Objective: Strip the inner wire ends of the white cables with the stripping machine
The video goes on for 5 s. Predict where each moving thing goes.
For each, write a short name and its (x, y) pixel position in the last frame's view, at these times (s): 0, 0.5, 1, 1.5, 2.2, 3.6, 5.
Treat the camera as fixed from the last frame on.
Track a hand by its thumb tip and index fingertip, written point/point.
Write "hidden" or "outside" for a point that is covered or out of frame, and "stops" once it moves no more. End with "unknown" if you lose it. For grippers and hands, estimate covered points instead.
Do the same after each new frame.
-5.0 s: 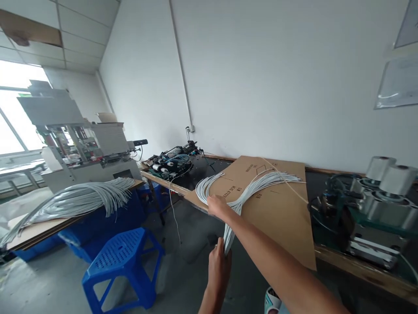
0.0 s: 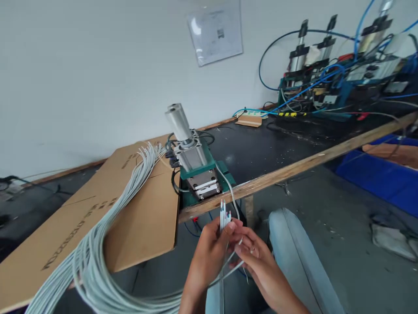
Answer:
large bundle of white cables: (101, 279) (102, 274) (99, 282) (99, 303) (102, 308) (96, 313) (107, 287)
single white cable: hidden (245, 287) (238, 285) (230, 283) (227, 307) hidden (224, 278)
left hand: (234, 221)/(242, 226) (240, 253)/(236, 241) (217, 272)/(220, 259) (216, 244)/(210, 269) (211, 243)/(202, 271) (228, 248)/(224, 268) (223, 236)/(222, 253)
right hand: (236, 244)/(231, 233) (239, 257)/(230, 254) (232, 248)/(223, 253) (245, 244)/(237, 268) (239, 274)/(234, 278) (214, 261)/(207, 270) (223, 236)/(226, 255)

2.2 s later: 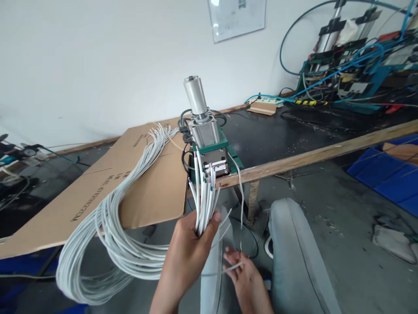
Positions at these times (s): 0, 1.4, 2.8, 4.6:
large bundle of white cables: (124, 249) (119, 252) (127, 235) (119, 209)
single white cable: (225, 270) hidden (228, 244) (209, 205)
left hand: (217, 214)/(208, 236) (233, 220)/(228, 236) (229, 210)/(227, 223) (190, 175)/(189, 179)
right hand: (238, 246)/(233, 250) (219, 228)/(212, 237) (229, 209)/(230, 227) (222, 183)/(213, 171)

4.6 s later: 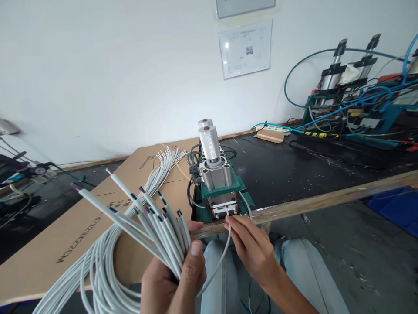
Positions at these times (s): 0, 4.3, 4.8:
large bundle of white cables: (114, 283) outside outside
left hand: (201, 234)/(198, 227) outside outside

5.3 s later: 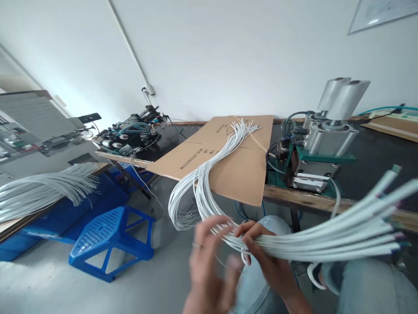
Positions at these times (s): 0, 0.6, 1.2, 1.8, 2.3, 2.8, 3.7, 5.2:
large bundle of white cables: (212, 214) (212, 213) (198, 206) (203, 200) (207, 188) (206, 189) (209, 179) (205, 185)
small bundle of white cables: (178, 202) (120, 153) (179, 149) stops
single white cable: hidden (208, 242) (208, 242) (175, 189) hidden hidden hidden hidden
single white cable: hidden hidden hidden hidden hidden hidden (279, 207) (266, 213)
left hand: (232, 239)/(230, 218) (158, 139)/(164, 141) (172, 177)/(175, 177) (175, 197)/(174, 193) unknown
right hand: (246, 234)/(243, 245) (238, 229)/(237, 242) (216, 218)/(214, 230) (228, 206)/(226, 213) (247, 211)/(233, 214) (231, 215)/(232, 227) (295, 197)/(281, 202) (275, 203)/(264, 213)

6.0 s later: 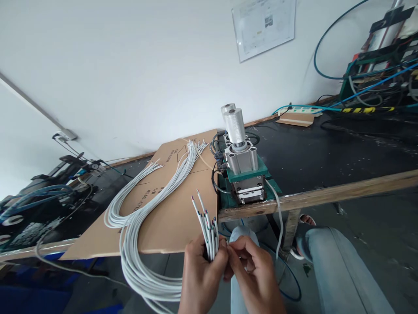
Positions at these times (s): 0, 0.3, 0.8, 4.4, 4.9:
large bundle of white cables: (136, 270) (135, 271) (136, 269) hidden outside
single white cable: (227, 251) (227, 250) (244, 251) outside hidden
left hand: (229, 239)/(227, 255) (229, 244)/(226, 255) (234, 251)/(229, 255) unknown
right hand: (226, 247)/(225, 261) (228, 251)/(229, 265) (249, 257)/(245, 273) outside outside

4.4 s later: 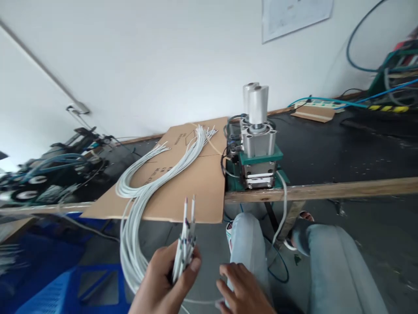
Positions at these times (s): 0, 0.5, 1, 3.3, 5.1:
large bundle of white cables: hidden (129, 280) hidden (145, 230) (145, 221)
right hand: (213, 286)/(219, 280) outside/(165, 300) unknown

